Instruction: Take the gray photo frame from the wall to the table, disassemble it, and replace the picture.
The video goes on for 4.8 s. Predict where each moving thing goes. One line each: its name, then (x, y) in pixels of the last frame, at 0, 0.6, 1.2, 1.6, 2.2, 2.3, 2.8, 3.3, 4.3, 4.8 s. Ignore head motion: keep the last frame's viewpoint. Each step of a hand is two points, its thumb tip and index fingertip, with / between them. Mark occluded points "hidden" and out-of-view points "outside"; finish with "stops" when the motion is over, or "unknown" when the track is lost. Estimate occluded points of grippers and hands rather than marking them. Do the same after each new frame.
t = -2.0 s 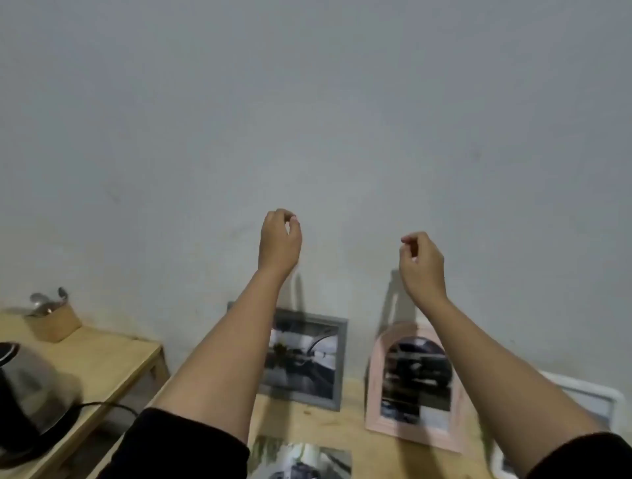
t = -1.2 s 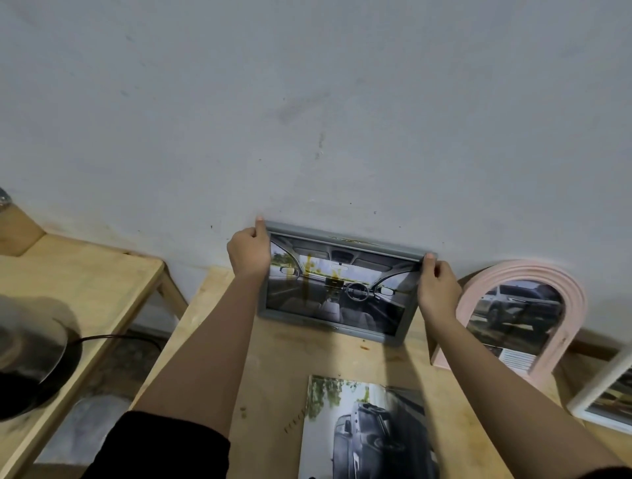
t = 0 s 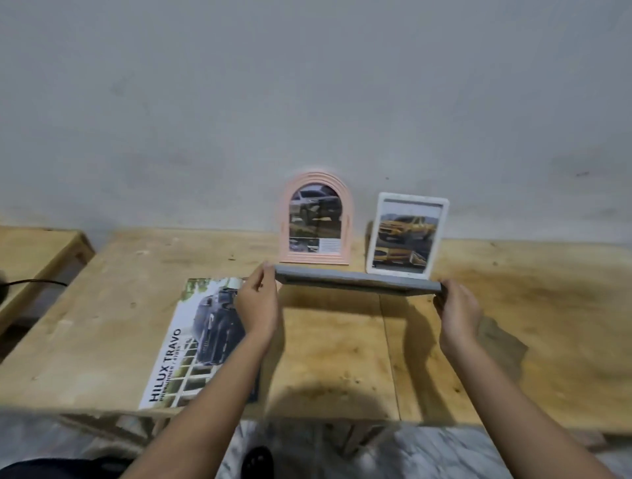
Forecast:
gray photo frame: (357, 281) (367, 337) (362, 339) (362, 338) (361, 338) (361, 337) (356, 337) (361, 336) stops
stained brown backing board: hidden (368, 333) (363, 334) (364, 332) (368, 317) (365, 318) (451, 331) (541, 333) (537, 336) (537, 336)
dark car brochure page with white strip: (295, 284) (441, 364) hidden hidden (388, 338) (388, 338) (388, 338) (388, 338) (384, 323) (398, 326)
left hand: (269, 267)/(272, 267) (299, 357)/(287, 348) (327, 377)/(289, 347) (323, 381)/(289, 348) (323, 380)/(303, 357) (326, 379)/(305, 362) (326, 379)/(292, 347) stops
right hand: (440, 279)/(432, 286) (448, 381)/(453, 357) (407, 358)/(416, 364) (399, 355)/(411, 363) (407, 333)/(408, 333) (407, 336)/(408, 330) (495, 391)/(495, 382) (528, 370)/(538, 372) (396, 352)/(428, 345) (444, 332)/(453, 336)

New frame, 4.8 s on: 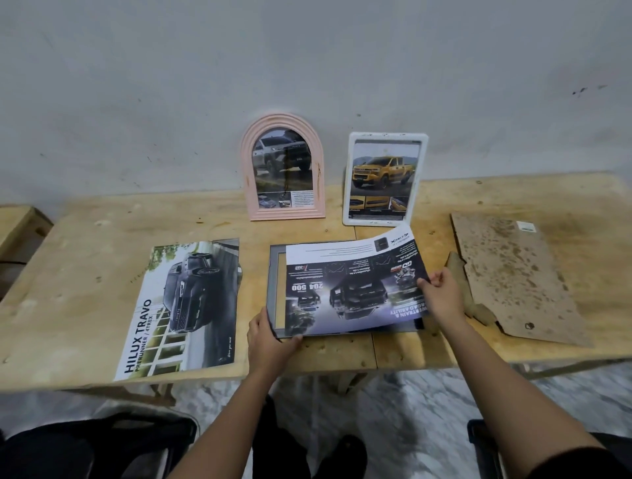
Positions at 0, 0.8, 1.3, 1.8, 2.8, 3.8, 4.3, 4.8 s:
dark car brochure page with white strip: (355, 283) (217, 228) (56, 232) (53, 301) (61, 309) stops
Hilux Travo picture: (183, 306) (183, 306) (183, 306) (183, 306) (183, 306) (183, 264) (299, 217) (339, 297)
left hand: (302, 332)/(263, 305) (208, 265)/(187, 248) (25, 271)/(31, 264) (17, 306)/(14, 296) (88, 295)/(78, 277) (139, 261)/(140, 263) (266, 247)/(290, 215) (342, 333)/(352, 302)
right hand: (420, 280)/(429, 284) (251, 188)/(245, 168) (132, 174)/(134, 173) (112, 297)/(120, 284) (180, 273)/(183, 264) (230, 272)/(225, 279) (324, 221)/(323, 212) (403, 301)/(408, 296)

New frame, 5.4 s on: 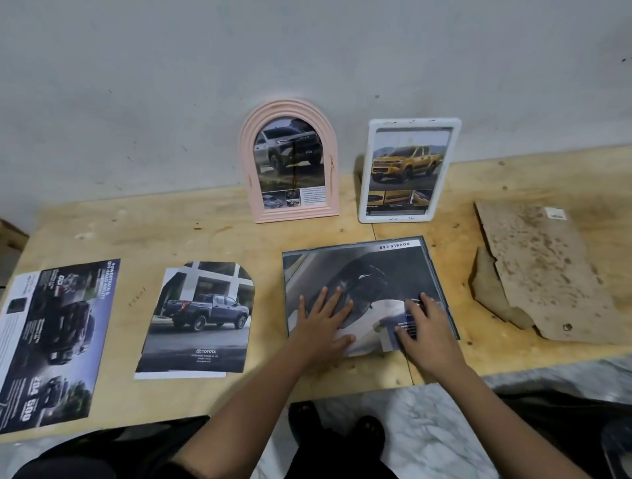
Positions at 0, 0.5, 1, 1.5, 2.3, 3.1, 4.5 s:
stained brown backing board: (548, 271) (548, 271) (553, 270) (575, 266) (406, 285) (372, 298) (365, 300)
Hilux Travo picture: (363, 298) (364, 296) (441, 332) stops
left hand: (352, 332)/(350, 297) (365, 309)/(360, 283) (505, 246)/(482, 237) (560, 219)/(546, 218) (340, 305)/(312, 303) (307, 346)/(297, 341) (308, 350)/(292, 347)
right hand: (401, 324)/(407, 299) (421, 309)/(422, 291) (595, 288)/(606, 285) (590, 301)/(600, 313) (465, 297)/(464, 285) (423, 297)/(441, 280) (400, 327)/(435, 289)

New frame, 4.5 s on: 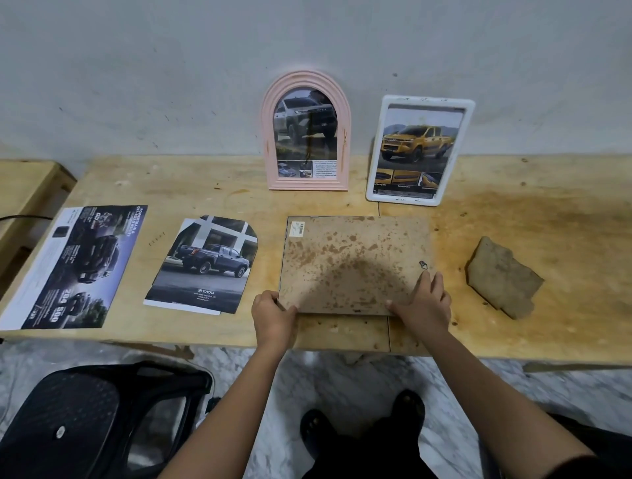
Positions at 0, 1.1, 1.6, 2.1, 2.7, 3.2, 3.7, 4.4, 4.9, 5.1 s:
stained brown backing board: (355, 266) (361, 256) (359, 258) (359, 258) (359, 259) (361, 260) (361, 260) (365, 259) stops
left hand: (296, 304)/(281, 299) (327, 275)/(284, 250) (344, 282)/(337, 232) (344, 281)/(338, 232) (343, 280)/(324, 236) (341, 282)/(327, 234) (341, 273)/(351, 224) (368, 255)/(391, 221) (356, 278)/(386, 228) (349, 274)/(357, 241)
right hand: (387, 297)/(428, 267) (365, 277)/(399, 232) (366, 288)/(368, 225) (373, 289)/(369, 226) (381, 289)/(396, 232) (387, 276)/(384, 225) (394, 256)/(384, 224) (399, 287)/(407, 221) (399, 286)/(405, 223) (404, 278)/(403, 239)

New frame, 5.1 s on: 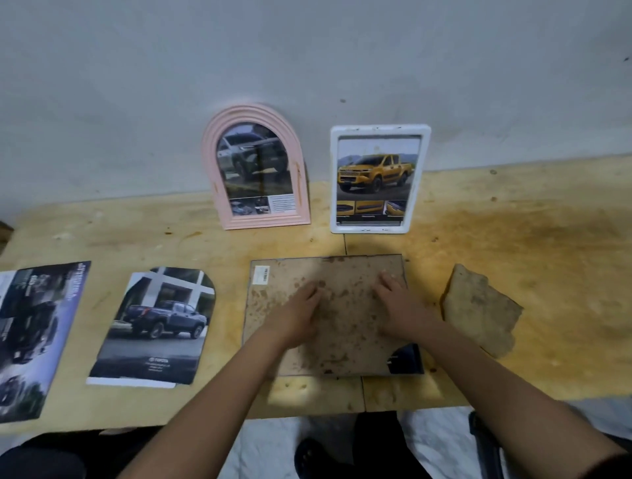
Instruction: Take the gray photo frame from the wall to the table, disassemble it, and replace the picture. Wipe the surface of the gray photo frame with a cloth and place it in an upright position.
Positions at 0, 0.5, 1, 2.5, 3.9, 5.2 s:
gray photo frame: (331, 314) (329, 318) (333, 327) (344, 314) (343, 308) (348, 313)
stained brown backing board: (330, 314) (328, 320) (332, 329) hidden hidden hidden
Hilux Travo picture: (404, 360) (401, 370) (404, 396) (344, 317) (342, 306) (346, 313)
brown cloth: (481, 309) (481, 309) (481, 309) (484, 303) (257, 312) (305, 253)
left hand: (315, 325)/(322, 284) (246, 335)/(249, 336) (247, 348)/(238, 338) (251, 346)/(257, 333) (257, 367)/(260, 365) (263, 315)/(255, 324)
right hand: (376, 323)/(372, 277) (389, 326)/(404, 318) (391, 346)/(412, 335) (454, 300)/(463, 285) (275, 335)/(256, 331) (307, 260)/(300, 253)

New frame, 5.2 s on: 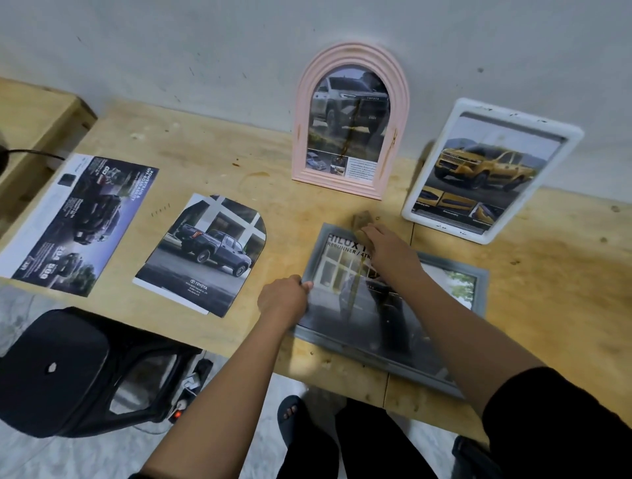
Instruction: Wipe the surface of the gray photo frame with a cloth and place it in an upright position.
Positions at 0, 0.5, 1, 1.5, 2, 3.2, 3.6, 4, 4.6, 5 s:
brown cloth: (365, 229) (416, 243) (477, 263) (489, 328) (448, 383) (423, 376) (418, 374) (404, 370) (311, 326) (398, 367)
left hand: (307, 277)/(294, 283) (306, 276)/(296, 285) (308, 277)/(296, 283) (310, 276)/(300, 289) (312, 277)/(301, 287) (313, 280)/(300, 295) (312, 278)/(301, 293) (312, 278)/(303, 291) (314, 280)/(301, 289) (310, 280)/(300, 282)
right hand: (368, 238)/(362, 228) (422, 264)/(417, 248) (481, 289)/(476, 269) (483, 348)/(487, 326) (407, 410)/(430, 397) (399, 381)/(410, 376) (385, 378)/(400, 366) (376, 367)/(384, 357) (287, 352)/(284, 346) (414, 336)/(407, 338)

